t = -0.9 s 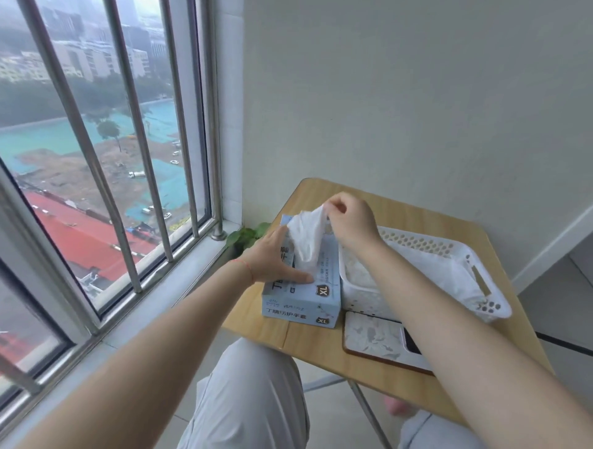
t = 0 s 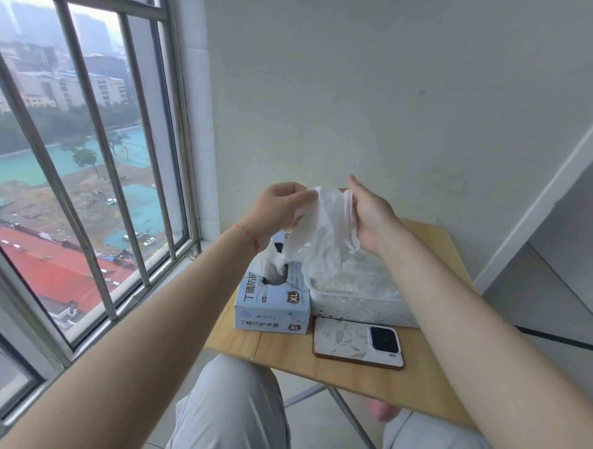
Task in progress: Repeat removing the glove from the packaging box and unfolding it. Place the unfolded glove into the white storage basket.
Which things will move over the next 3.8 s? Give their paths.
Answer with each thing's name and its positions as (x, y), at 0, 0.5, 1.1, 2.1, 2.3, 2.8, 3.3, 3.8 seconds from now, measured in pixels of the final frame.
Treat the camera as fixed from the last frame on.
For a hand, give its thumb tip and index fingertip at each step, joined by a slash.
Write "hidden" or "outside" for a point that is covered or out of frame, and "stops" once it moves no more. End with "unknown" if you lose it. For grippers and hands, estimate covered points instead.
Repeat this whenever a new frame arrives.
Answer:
white disposable glove: (324, 231) (349, 272) (361, 305) (393, 258) (411, 266) (423, 273) (420, 274) (410, 280)
left hand: (314, 196)/(308, 206) (295, 234)/(296, 241) (330, 241)/(336, 233) (350, 232)/(346, 235) (350, 227)/(353, 228) (381, 295)/(370, 257) (383, 296)/(364, 255) (269, 238)/(264, 233)
right hand: (342, 176)/(322, 199) (356, 219)/(353, 229) (340, 204)/(336, 212) (410, 240)/(416, 255) (426, 252)/(424, 253) (432, 270)/(418, 259) (434, 262)/(423, 263) (315, 244)/(307, 247)

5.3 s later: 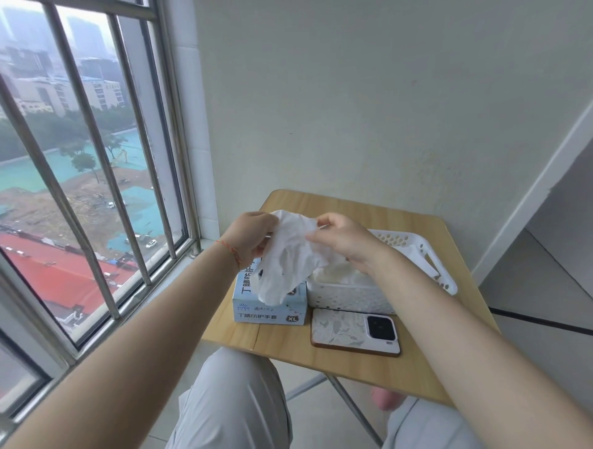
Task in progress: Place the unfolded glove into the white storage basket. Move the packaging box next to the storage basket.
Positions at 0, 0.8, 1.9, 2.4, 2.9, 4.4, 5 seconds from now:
white disposable glove: (288, 254) (341, 260) (365, 259) (383, 265) (376, 271) (385, 258) (385, 258)
light blue glove box: (267, 294) (267, 294) (267, 294) (267, 294) (267, 294) (266, 237) (285, 228)
white perforated storage basket: (378, 274) (378, 274) (378, 274) (378, 274) (378, 274) (378, 274) (380, 256)
left hand: (274, 225)/(277, 228) (315, 255)/(316, 260) (347, 214)/(344, 217) (379, 263)/(371, 243) (363, 288)/(364, 254) (251, 242)/(248, 248) (260, 238)/(253, 226)
right hand: (303, 234)/(310, 226) (343, 200)/(342, 204) (419, 237)/(421, 249) (429, 254)/(417, 239) (421, 256)/(409, 259) (260, 263)/(274, 237) (344, 266)/(331, 261)

